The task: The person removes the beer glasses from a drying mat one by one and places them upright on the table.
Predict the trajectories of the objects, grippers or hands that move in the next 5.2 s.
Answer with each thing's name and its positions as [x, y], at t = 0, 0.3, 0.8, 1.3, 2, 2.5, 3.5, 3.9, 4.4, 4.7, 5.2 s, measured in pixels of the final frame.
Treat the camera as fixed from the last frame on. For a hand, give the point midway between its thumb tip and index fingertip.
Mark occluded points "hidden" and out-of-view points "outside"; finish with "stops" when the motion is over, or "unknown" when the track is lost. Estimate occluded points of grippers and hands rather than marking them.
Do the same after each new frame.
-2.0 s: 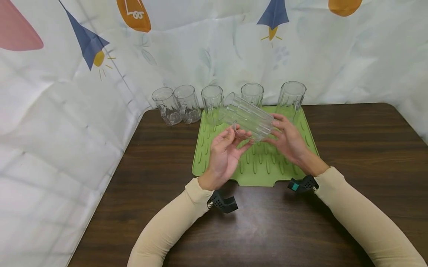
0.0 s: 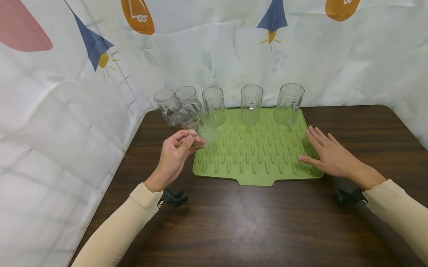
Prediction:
clear glass beer mug: [197, 124] [187, 126] [175, 128] [164, 131] [155, 133] [149, 127] [148, 113] stops
left hand: [189, 136] [180, 138] [166, 140] [153, 141] [144, 141] [139, 134] [138, 119] [139, 116] stops

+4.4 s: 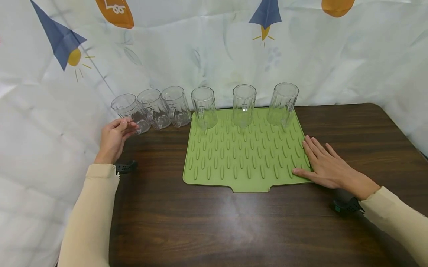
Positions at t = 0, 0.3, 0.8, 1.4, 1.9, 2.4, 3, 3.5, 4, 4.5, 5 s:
left hand: [120, 119] [120, 119] [118, 118] [112, 119] [109, 113] [117, 101] [152, 103] [179, 108] [189, 107] [193, 111] [197, 112]

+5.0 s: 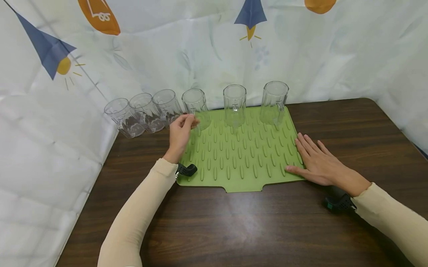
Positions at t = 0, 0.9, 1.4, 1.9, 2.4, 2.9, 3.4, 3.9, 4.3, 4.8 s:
clear glass beer mug: [196, 110] [196, 109] [196, 110] [192, 110] [188, 109] [188, 111] [189, 114] [189, 118] [194, 122] [202, 125]
left hand: [187, 114] [189, 114] [189, 117] [186, 117] [183, 120] [184, 126] [185, 130] [183, 137] [188, 143] [196, 147]

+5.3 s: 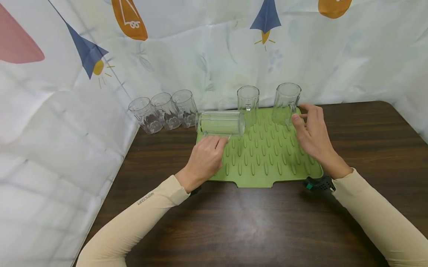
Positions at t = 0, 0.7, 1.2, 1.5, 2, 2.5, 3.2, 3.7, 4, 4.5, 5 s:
clear glass beer mug: [221, 123] [227, 124] [233, 127] [235, 129] [234, 130] [235, 130] [237, 129] [244, 118] [249, 113] stops
left hand: [215, 143] [220, 143] [227, 147] [231, 149] [233, 151] [231, 153] [233, 151] [224, 128] [213, 122] [214, 126] [220, 129]
right hand: [293, 107] [270, 112] [257, 117] [252, 120] [247, 126] [248, 127] [251, 124] [259, 114] [265, 109] [266, 109] [263, 112]

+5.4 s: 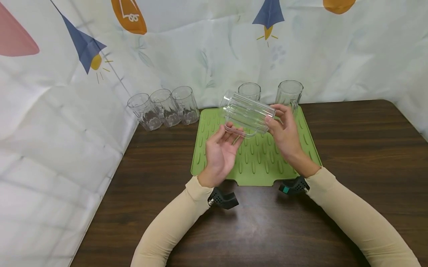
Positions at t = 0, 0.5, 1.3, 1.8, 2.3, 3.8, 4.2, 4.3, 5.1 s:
clear glass beer mug: [248, 113] [248, 113] [247, 111] [244, 111] [225, 114] [176, 122] [165, 124] [161, 124] [144, 131]
left hand: [220, 124] [220, 122] [224, 121] [225, 125] [217, 131] [164, 136] [152, 137] [148, 138] [131, 143]
right hand: [264, 112] [265, 112] [264, 113] [274, 112] [290, 113] [295, 151] unknown

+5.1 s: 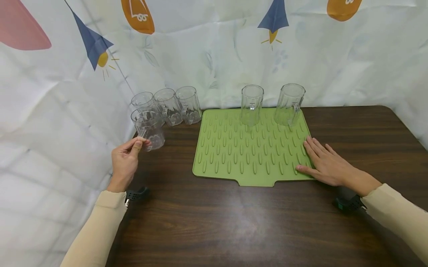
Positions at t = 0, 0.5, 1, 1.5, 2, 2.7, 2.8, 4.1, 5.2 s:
clear glass beer mug: [148, 129] [145, 132] [143, 134] [140, 133] stops
left hand: [135, 140] [132, 143] [129, 146] [125, 147] [124, 147] [121, 147] [121, 146] [115, 136] [177, 122]

